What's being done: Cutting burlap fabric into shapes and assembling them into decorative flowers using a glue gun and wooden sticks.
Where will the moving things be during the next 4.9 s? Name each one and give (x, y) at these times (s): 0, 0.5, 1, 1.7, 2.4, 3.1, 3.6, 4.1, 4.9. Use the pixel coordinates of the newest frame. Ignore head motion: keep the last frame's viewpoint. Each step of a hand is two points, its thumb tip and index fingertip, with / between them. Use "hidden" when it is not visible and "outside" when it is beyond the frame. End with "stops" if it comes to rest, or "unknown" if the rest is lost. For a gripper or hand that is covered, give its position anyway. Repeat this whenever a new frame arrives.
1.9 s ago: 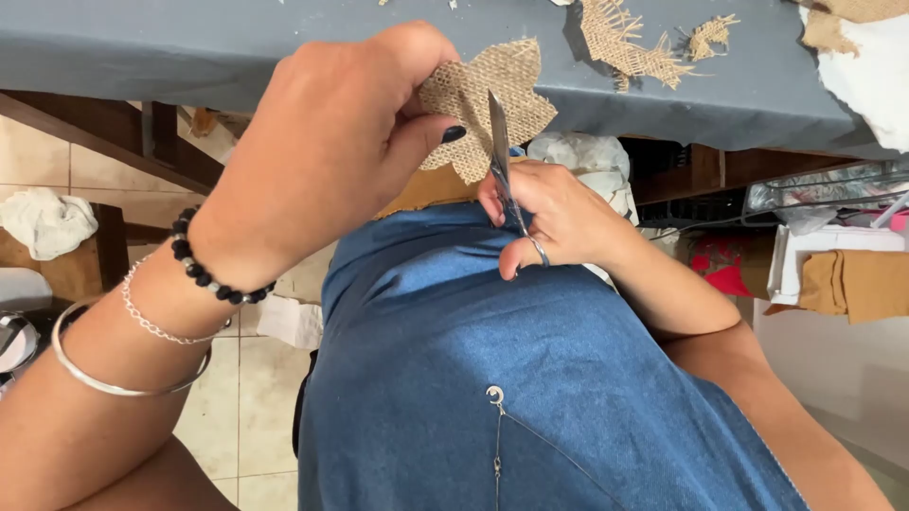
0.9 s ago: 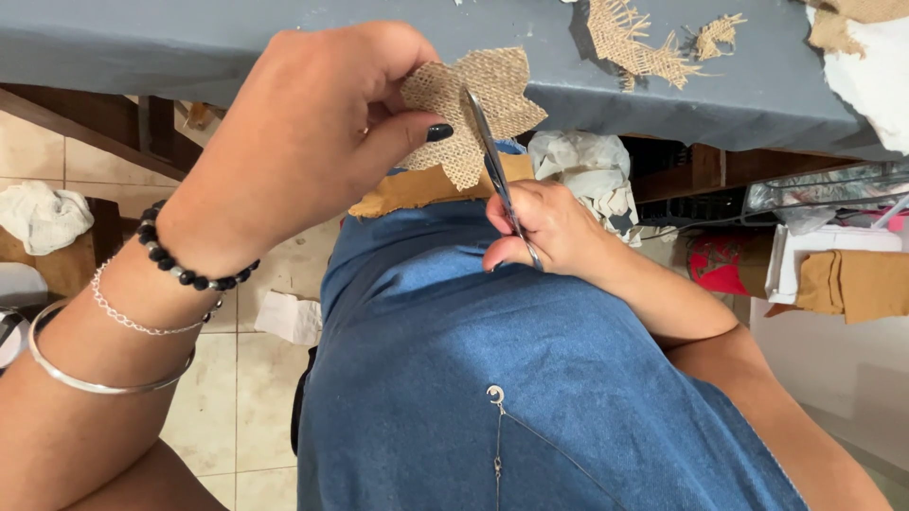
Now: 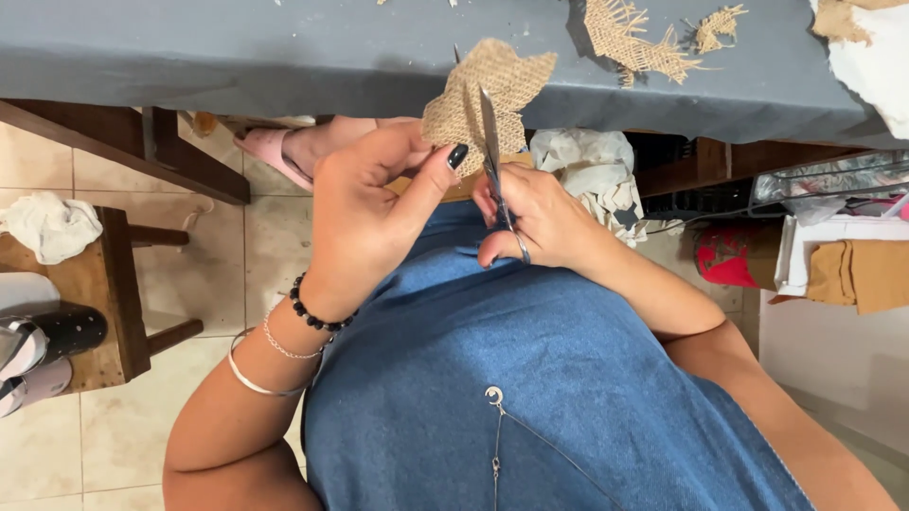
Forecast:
burlap flower cutout: (486, 102) (472, 91) (450, 179) (475, 139) (453, 93) (452, 102) (447, 100) (412, 91) (414, 101)
metal scissors: (494, 170) (490, 167) (593, 113) (599, 108) (480, 176) (480, 171) (477, 165) (477, 200) (469, 181)
left hand: (449, 153)/(454, 150) (447, 140)/(437, 166) (399, 168)/(436, 154) (457, 173)/(451, 204) (449, 150)/(449, 169) (446, 161)/(448, 186) (448, 158)/(449, 184) (366, 110)/(376, 113) (417, 141)/(419, 128)
right hand: (485, 261)/(487, 211) (475, 264)/(490, 217) (510, 203)/(502, 147) (502, 166)/(522, 145) (476, 278)/(474, 221) (466, 269)/(477, 224) (462, 259)/(479, 223) (479, 285)/(475, 235) (466, 269)/(476, 226)

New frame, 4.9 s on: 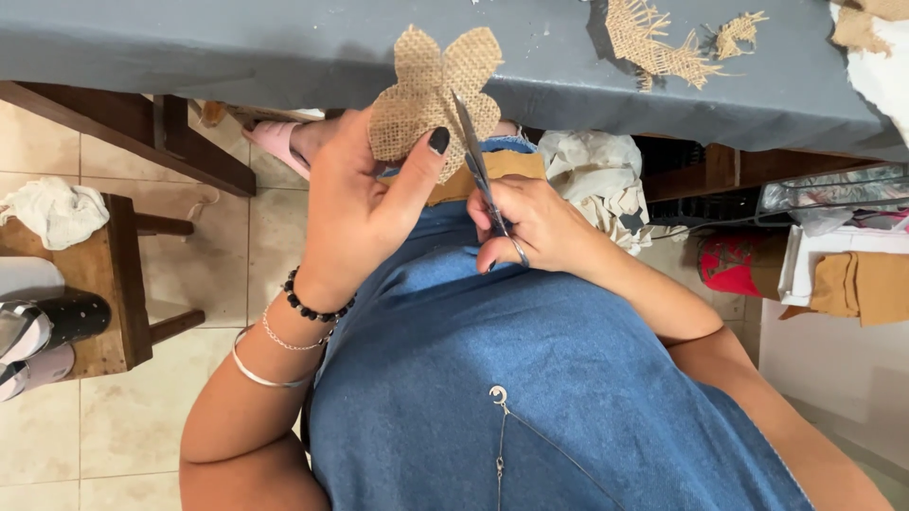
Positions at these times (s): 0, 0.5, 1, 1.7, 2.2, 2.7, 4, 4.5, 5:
burlap flower cutout: (433, 97) (439, 97) (413, 74) (435, 126) (431, 130) (429, 130) (257, 187) (273, 180) (285, 131)
metal scissors: (481, 179) (478, 179) (484, 198) (473, 181) (464, 184) (462, 185) hidden hidden hidden
left hand: (436, 137)/(436, 124) (435, 141)/(438, 129) (404, 117)/(395, 136) (400, 149)/(376, 164) (397, 150)/(345, 161) (396, 151)/(333, 162) (265, 210)/(270, 225) (282, 202)/(288, 221) (308, 186)/(294, 152)

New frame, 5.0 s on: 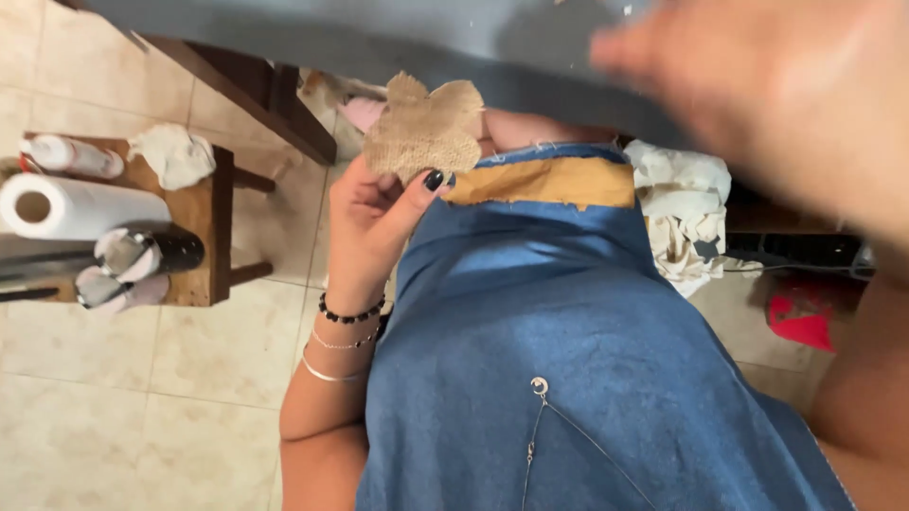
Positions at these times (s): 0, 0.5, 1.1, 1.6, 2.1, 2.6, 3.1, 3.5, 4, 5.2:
burlap flower cutout: (423, 128) (497, 197) (505, 224) (505, 226) (502, 193) (508, 213) (500, 230) (491, 230) (486, 220) (479, 213)
left hand: (435, 182)/(425, 147) (487, 207)/(472, 159) (502, 218)/(481, 200) (504, 212)/(487, 213) (494, 192)/(472, 184) (501, 227)/(484, 183) (494, 224)/(481, 185) (496, 226)/(480, 205) (489, 215)/(476, 197) (480, 200)/(474, 175)

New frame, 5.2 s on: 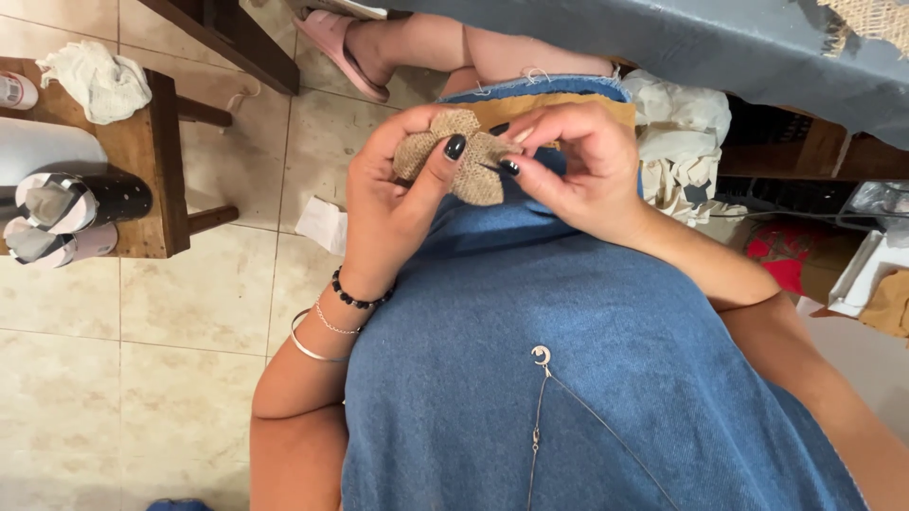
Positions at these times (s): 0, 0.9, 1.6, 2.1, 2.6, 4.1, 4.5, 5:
burlap flower cutout: (457, 156) (480, 175) (434, 141) (440, 119) (438, 115) (105, 166) (174, 181) (244, 163)
left hand: (458, 141)/(451, 109) (456, 159)/(439, 133) (399, 151)/(375, 101) (425, 187)/(414, 154) (437, 199)/(413, 150) (204, 221)/(127, 201) (222, 239)/(173, 221) (281, 212)/(230, 188)
right hand: (506, 159)/(527, 133) (492, 180)/(487, 149) (463, 189)/(442, 116) (480, 173)/(472, 94) (486, 168)/(476, 88) (285, 204)/(130, 36) (238, 159)/(154, 111) (291, 135)/(247, 106)

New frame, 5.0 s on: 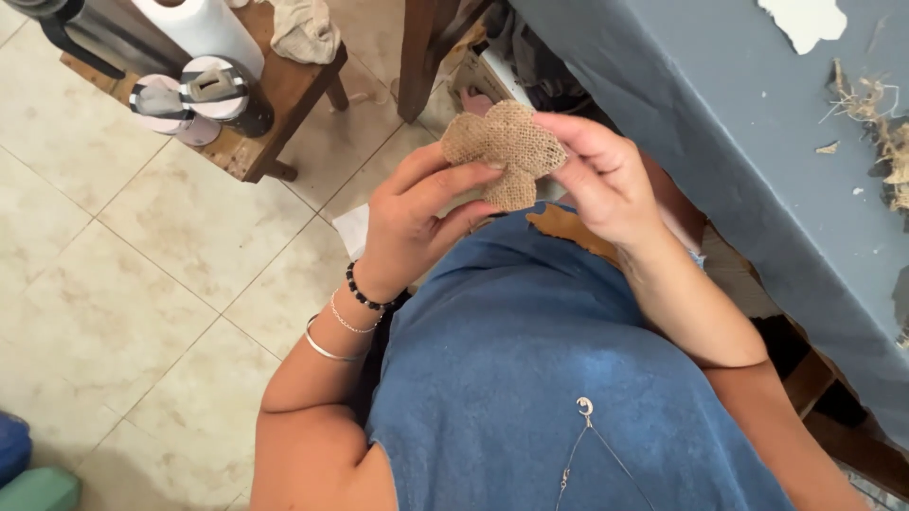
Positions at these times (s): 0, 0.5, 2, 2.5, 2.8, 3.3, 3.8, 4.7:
burlap flower cutout: (503, 150) (528, 140) (515, 139) (504, 155) (521, 151) (519, 166) (517, 172) (544, 164)
left hand: (499, 200)/(498, 162) (502, 185)/(473, 110) (497, 148)/(497, 118) (508, 144)/(504, 126) (507, 147)/(492, 94) (483, 174)/(496, 114) (520, 190)/(527, 185) (534, 187)/(521, 155)
right hand: (548, 154)/(528, 116) (543, 141)/(549, 112) (534, 144)/(537, 127) (522, 153)/(530, 140) (537, 150)/(552, 112) (530, 196)/(529, 194) (520, 214)/(528, 157) (554, 194)/(575, 115)

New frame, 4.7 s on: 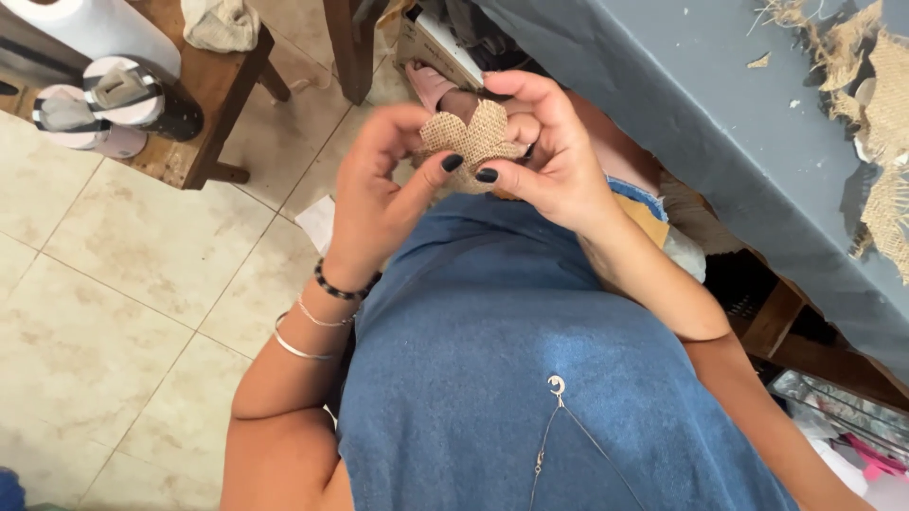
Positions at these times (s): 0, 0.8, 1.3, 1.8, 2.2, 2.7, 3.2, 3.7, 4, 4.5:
burlap flower cutout: (467, 138) (487, 155) (480, 159) (469, 181) (476, 171) (481, 187) (471, 170) (502, 168) (528, 186) (619, 185)
left hand: (459, 163)/(440, 131) (507, 220)/(505, 126) (508, 189)/(496, 132) (522, 186)/(505, 150) (532, 186)/(516, 154) (525, 179)/(507, 175) (499, 164)/(479, 157) (510, 177)/(498, 136) (526, 186)/(531, 148) (626, 196)/(626, 147)
right hand: (484, 167)/(493, 81) (502, 176)/(507, 76) (502, 169)/(493, 60) (490, 170)/(464, 85) (495, 175)/(469, 89) (495, 211)/(452, 120) (525, 161)/(523, 138) (517, 172)/(529, 148) (557, 189)/(560, 165) (669, 189)/(665, 177)

